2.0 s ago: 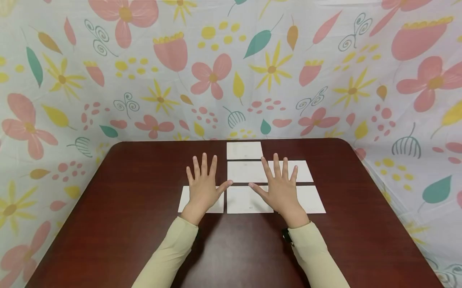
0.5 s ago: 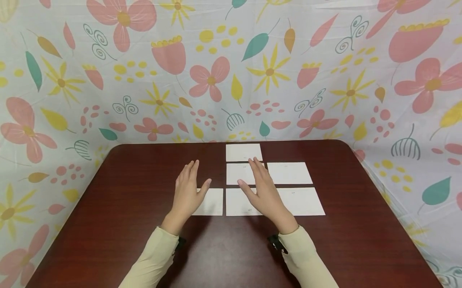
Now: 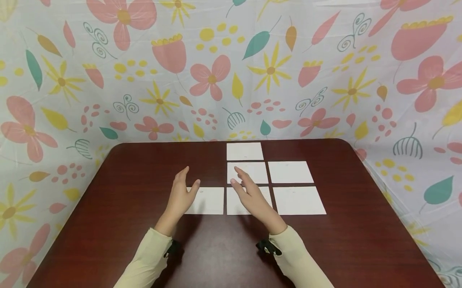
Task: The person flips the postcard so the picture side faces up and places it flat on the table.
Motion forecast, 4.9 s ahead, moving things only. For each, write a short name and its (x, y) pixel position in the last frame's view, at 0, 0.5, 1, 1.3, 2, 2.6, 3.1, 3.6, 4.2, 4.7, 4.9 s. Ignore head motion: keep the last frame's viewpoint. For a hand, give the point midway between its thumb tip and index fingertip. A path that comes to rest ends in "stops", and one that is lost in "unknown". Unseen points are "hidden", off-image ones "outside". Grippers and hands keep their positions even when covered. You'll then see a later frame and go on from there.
cream postcard with red text and red label: (201, 201) (201, 201) (201, 201) (201, 201) (202, 201) (200, 195) (201, 191) (201, 182) (201, 183) (199, 186) (199, 187)
left hand: (201, 174) (191, 182) (190, 187) (191, 188) (190, 187) (188, 190) (188, 187) (187, 181) (184, 182) (185, 187) (185, 186)
right hand: (240, 173) (231, 185) (226, 193) (226, 194) (225, 195) (229, 188) (230, 184) (231, 180) (232, 180) (229, 184) (229, 185)

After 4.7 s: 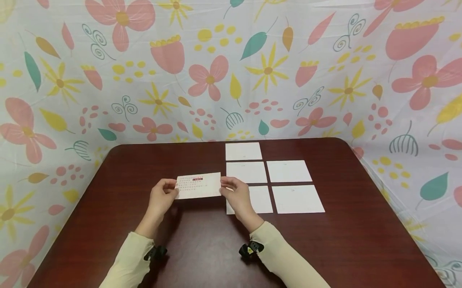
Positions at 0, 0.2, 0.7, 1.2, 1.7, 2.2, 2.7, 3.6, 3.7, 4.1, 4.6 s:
cream postcard with red text and red label: (199, 186) (198, 187) (199, 193) (199, 197) stops
left hand: (185, 186) (184, 186) (187, 191) (191, 197) (190, 199) (191, 199) (199, 193) (234, 189) (236, 190) (238, 194) (238, 194)
right hand: (228, 184) (228, 184) (228, 192) (228, 195) (227, 199) (231, 201) (233, 189) (273, 183) (274, 186) (273, 192) (273, 192)

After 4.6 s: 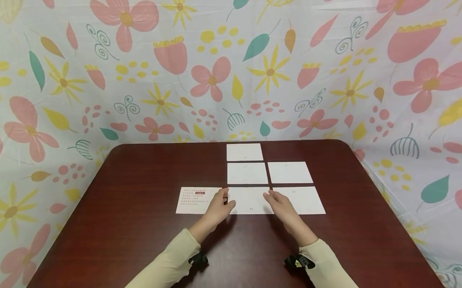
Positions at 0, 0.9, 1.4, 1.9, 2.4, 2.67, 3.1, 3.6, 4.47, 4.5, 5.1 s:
teal postcard with grey and white characters: (250, 200) (250, 200) (250, 199) (250, 194) (249, 186) (249, 182) (248, 178) (249, 180) (249, 185) (249, 186) (249, 192)
left hand: (239, 195) (238, 195) (236, 194) (236, 192) (235, 186) (235, 183) (232, 178) (232, 179) (231, 183) (231, 184) (235, 190)
right hand: (275, 193) (276, 191) (279, 190) (281, 183) (281, 177) (281, 175) (281, 176) (281, 176) (279, 182) (279, 182) (277, 188)

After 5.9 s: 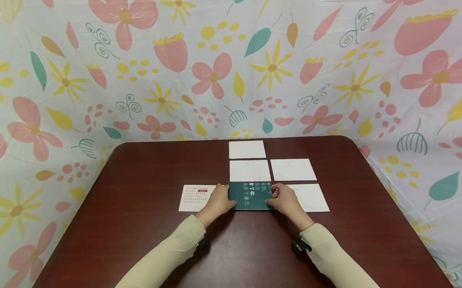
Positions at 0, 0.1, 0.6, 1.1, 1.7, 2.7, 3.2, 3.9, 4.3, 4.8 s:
left hand: (240, 194) (240, 194) (241, 198) (241, 199) (255, 195) (291, 198) (291, 199) (289, 199) stops
right hand: (277, 195) (277, 195) (277, 196) (276, 196) (289, 187) (328, 190) (327, 193) (331, 194) (335, 193) (335, 192)

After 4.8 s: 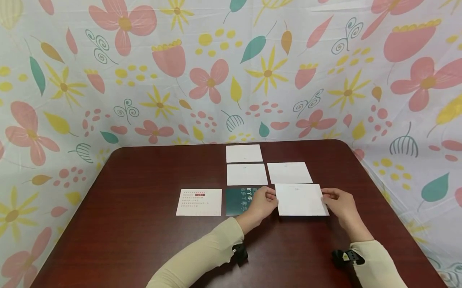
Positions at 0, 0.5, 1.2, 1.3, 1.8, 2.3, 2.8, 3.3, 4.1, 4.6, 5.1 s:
left hand: (285, 198) (285, 196) (287, 194) (288, 194) (286, 194) (284, 191) (284, 194) (285, 202) (284, 198) (277, 181) (247, 165)
right hand: (331, 194) (331, 191) (334, 189) (335, 188) (332, 187) (328, 190) (326, 194) (323, 195) (324, 195) (308, 181) (287, 168)

